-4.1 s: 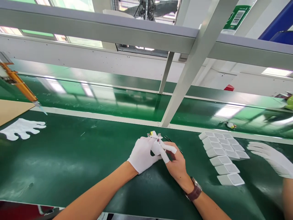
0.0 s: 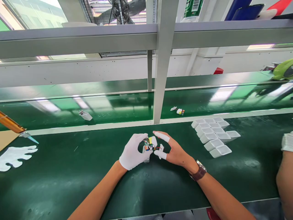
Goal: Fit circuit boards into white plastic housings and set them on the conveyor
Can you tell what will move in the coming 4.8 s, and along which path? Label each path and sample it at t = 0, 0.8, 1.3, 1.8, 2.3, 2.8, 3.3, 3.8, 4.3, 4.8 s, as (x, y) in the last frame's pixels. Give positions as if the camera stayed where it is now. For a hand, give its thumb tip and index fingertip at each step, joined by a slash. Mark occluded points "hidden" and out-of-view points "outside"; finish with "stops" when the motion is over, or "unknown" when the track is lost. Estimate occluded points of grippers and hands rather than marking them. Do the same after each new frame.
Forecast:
circuit board with wired cap: (150, 144) (141, 133) (139, 132) (142, 135) (145, 138) (160, 130) (148, 141) (145, 143) stops
white plastic housing: (146, 159) (146, 159) (146, 159) (146, 159) (146, 159) (146, 151) (140, 141) (141, 143) stops
circuit board with wired cap: (180, 112) (180, 112) (166, 112) (175, 133) (173, 131) stops
left hand: (147, 148)/(147, 136) (141, 138)/(137, 129) (139, 137)/(136, 129) (142, 140)/(139, 131) (144, 144)/(142, 133) (148, 163)/(149, 145) (143, 144)/(143, 135) (143, 145)/(145, 136) (144, 145)/(146, 136) (144, 146)/(147, 137)
right hand: (157, 152)/(154, 133) (165, 129)/(165, 120) (164, 112)/(166, 108) (172, 134)/(173, 128) (152, 146)/(148, 131) (164, 136)/(166, 123) (157, 148)/(152, 136) (154, 150)/(149, 138) stops

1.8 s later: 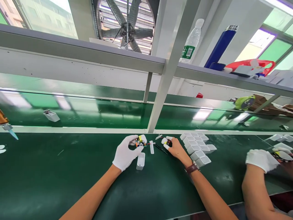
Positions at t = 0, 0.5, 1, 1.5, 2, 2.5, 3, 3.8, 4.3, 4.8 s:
circuit board with wired cap: (141, 141) (143, 144) (157, 138) (146, 147) (143, 149) (143, 150) (143, 150) (143, 151) hidden hidden
white plastic housing: (141, 161) (141, 161) (142, 157) (137, 148) (137, 149) (138, 151) (139, 151) (140, 151) (139, 157) (139, 149)
left hand: (139, 146)/(137, 137) (141, 150)/(140, 139) (142, 171)/(143, 152) (137, 152)/(140, 142) (138, 152)/(141, 143) (139, 152)/(142, 143) (139, 153)/(143, 144) (140, 153)/(143, 144) (147, 154)/(146, 151) (140, 152)/(139, 143)
right hand: (165, 144)/(165, 138) (149, 152)/(146, 137) (160, 143)/(162, 132) (152, 155)/(150, 142) (150, 157)/(147, 144) (150, 157)/(147, 144) (150, 157)/(147, 144) (149, 157)/(146, 144) (151, 154)/(146, 144) (147, 156)/(142, 150)

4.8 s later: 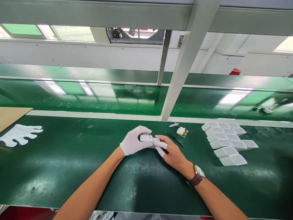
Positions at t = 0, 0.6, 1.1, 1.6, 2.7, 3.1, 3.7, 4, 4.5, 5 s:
white plastic housing: (149, 140) (161, 131) (167, 127) (162, 134) (157, 128) (164, 140) (151, 157) (146, 151) (149, 147) (159, 138)
left hand: (151, 142)/(150, 132) (153, 140)/(153, 135) (155, 142)/(155, 135) (153, 145)/(152, 140) (152, 146)/(150, 140) (152, 143)/(151, 131) (158, 147)/(158, 131) (159, 147)/(160, 134) (158, 146)/(157, 132) (154, 145)/(152, 128)
right hand: (159, 147)/(153, 141) (159, 148)/(152, 142) (159, 148)/(152, 142) (157, 147)/(148, 139) (158, 148)/(150, 141) (160, 146)/(154, 139) (163, 137)/(156, 135) (162, 137)/(154, 137) (162, 137)/(158, 134) (159, 146)/(154, 138)

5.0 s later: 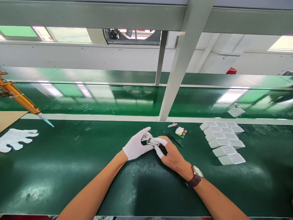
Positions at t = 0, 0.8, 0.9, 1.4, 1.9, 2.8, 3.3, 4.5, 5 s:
white plastic housing: (153, 142) (158, 139) (153, 133) (127, 105) (66, 108) stops
circuit board with wired cap: (181, 132) (181, 132) (181, 132) (181, 132) (181, 132) (181, 132) (180, 131) (176, 127) (158, 135)
white plastic housing: (232, 159) (232, 159) (232, 159) (232, 159) (232, 159) (177, 161) (151, 143) (153, 143) (147, 139)
left hand: (152, 146)/(150, 129) (152, 143)/(148, 137) (147, 134)/(143, 130) (126, 108)/(121, 105) (144, 133)/(141, 125) (166, 169)/(166, 141) (155, 152)/(153, 136) (157, 153)/(151, 128) (151, 147)/(147, 124)
right hand: (158, 147)/(152, 139) (157, 148)/(153, 137) (157, 150)/(152, 141) (153, 157)/(147, 155) (162, 149)/(157, 143) (180, 169)/(177, 168) (180, 133)/(176, 128) (179, 133)/(178, 122) (163, 141)/(161, 128)

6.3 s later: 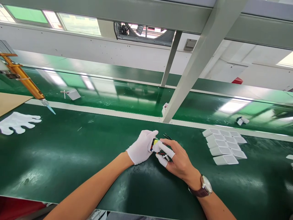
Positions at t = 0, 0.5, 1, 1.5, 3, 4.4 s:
white plastic housing: (151, 145) (151, 145) (152, 145) (152, 145) (160, 150) (153, 143)
right hand: (162, 153)/(159, 144) (161, 154)/(158, 143) (162, 153)/(159, 143) (160, 153)/(157, 143) (157, 157)/(158, 139) (158, 151)/(152, 144)

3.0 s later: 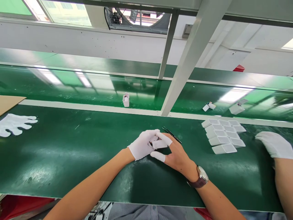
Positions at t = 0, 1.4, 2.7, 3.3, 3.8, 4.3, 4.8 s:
white plastic housing: (158, 144) (152, 137) (150, 139) stops
right hand: (155, 150)/(155, 133) (157, 144)/(150, 138) (156, 144)/(150, 134) (156, 145)/(149, 139) (155, 144)/(149, 135) (155, 144)/(148, 137) (155, 145)/(148, 139)

